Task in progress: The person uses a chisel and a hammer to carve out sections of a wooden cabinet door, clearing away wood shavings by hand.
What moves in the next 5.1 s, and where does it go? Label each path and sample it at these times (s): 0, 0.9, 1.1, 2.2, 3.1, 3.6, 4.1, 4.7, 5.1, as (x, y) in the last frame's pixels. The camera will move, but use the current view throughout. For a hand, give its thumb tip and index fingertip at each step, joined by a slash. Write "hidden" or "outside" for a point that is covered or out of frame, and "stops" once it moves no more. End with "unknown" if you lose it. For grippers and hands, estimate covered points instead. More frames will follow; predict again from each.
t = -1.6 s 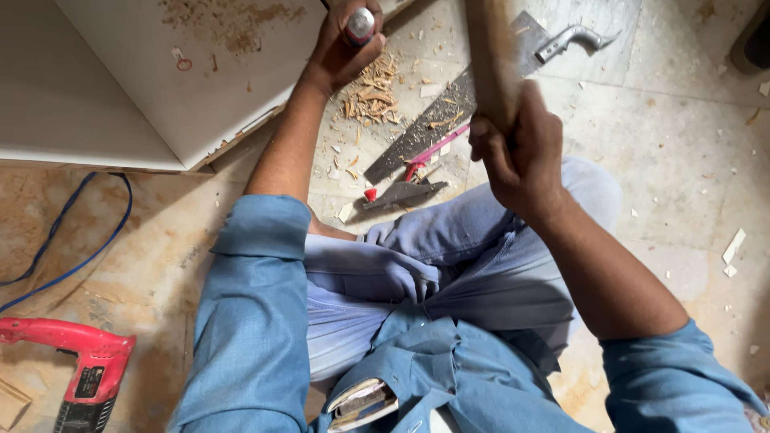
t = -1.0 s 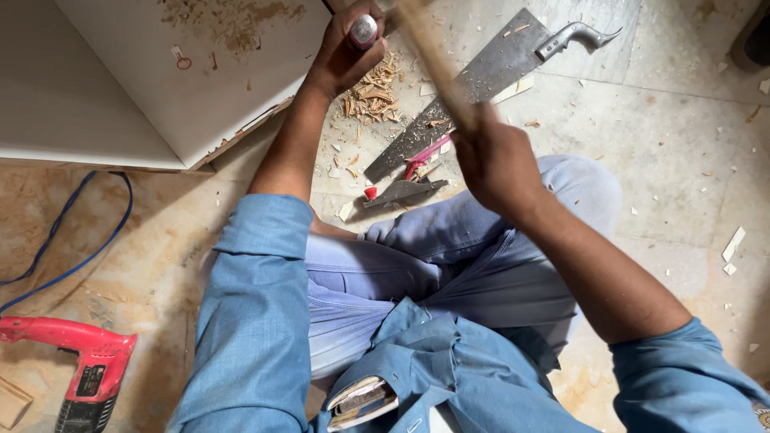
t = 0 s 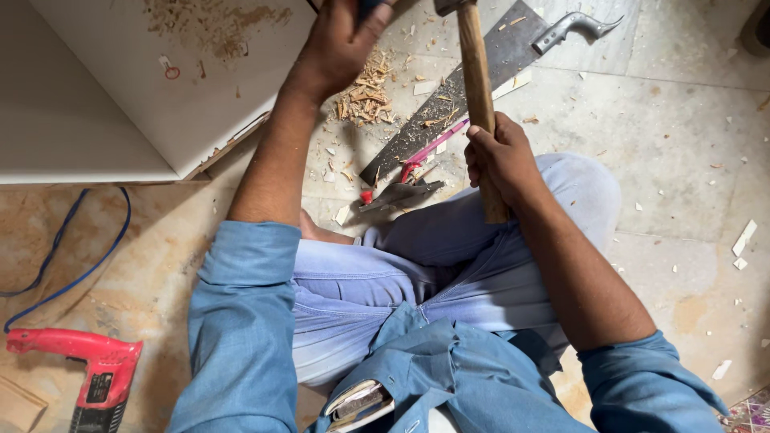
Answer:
wooden-handled hammer: (478, 90) (467, 97) (465, 98) (474, 95) (528, 89) (527, 131) (568, 124) (597, 144) (574, 131)
chisel with red and blue handle: (368, 7) (344, 20) (348, 25) (395, 44) (428, 81) (423, 74) (421, 59) (419, 52) (406, 54)
left hand: (384, 22)/outside (372, 20)/outside (378, 29)/outside (413, 49)/(407, 17) (434, 84)/(447, 69) (434, 77)/(442, 57) (442, 66)/(440, 39) (438, 64)/(434, 31) (435, 64)/(426, 33)
right hand: (471, 129)/(473, 134) (463, 131)/(464, 134) (460, 132)/(463, 134) (469, 127)/(471, 129) (522, 116)/(520, 109) (508, 178)/(513, 168) (532, 188)/(535, 178) (526, 193)/(532, 183) (510, 190)/(517, 180)

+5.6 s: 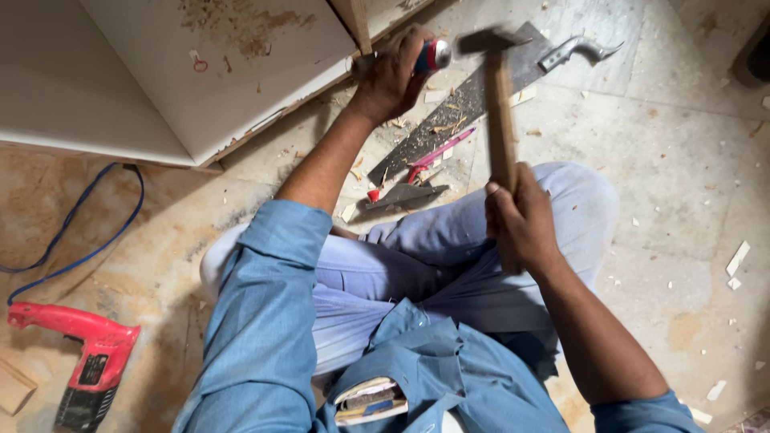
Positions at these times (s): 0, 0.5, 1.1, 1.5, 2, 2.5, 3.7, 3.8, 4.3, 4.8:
wooden-handled hammer: (502, 135) (476, 139) (495, 138) (493, 140) (489, 137) (489, 139) (553, 71) (584, 68) (601, 61) (517, 62)
chisel with red and blue handle: (409, 58) (410, 58) (404, 50) (355, 55) (342, 44) (349, 11) (393, 14) (394, 15) (384, 11) (378, 9)
left hand: (441, 66)/(431, 39) (437, 60)/(427, 33) (426, 53)/(408, 30) (374, 56)/(362, 42) (367, 48)/(346, 26) (358, 11)/outside (412, 26)/outside (414, 28)/outside (403, 25)/outside (398, 21)/outside
right hand: (496, 189)/(500, 189) (479, 185)/(483, 184) (483, 162)/(484, 166) (483, 158)/(483, 163) (480, 159)/(481, 165) (479, 160)/(479, 164) (525, 140)/(533, 122) (531, 131)/(540, 108) (538, 115)/(545, 101) (486, 114)/(501, 101)

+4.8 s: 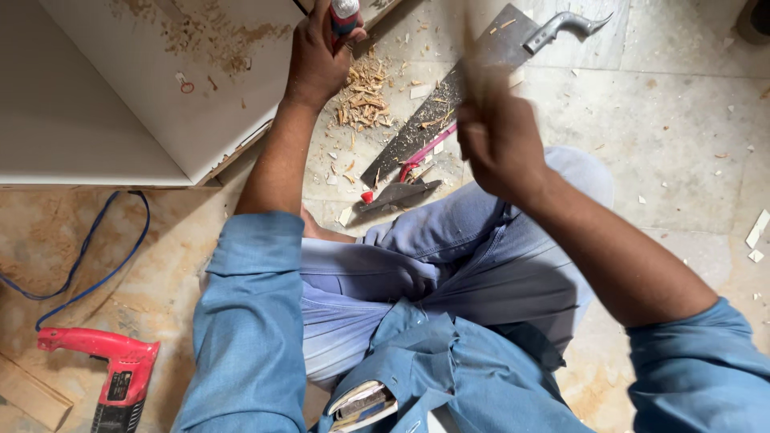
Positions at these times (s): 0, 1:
wooden-handled hammer: (481, 60) (401, 52)
right hand: (457, 116)/(471, 101) (443, 92)/(459, 85)

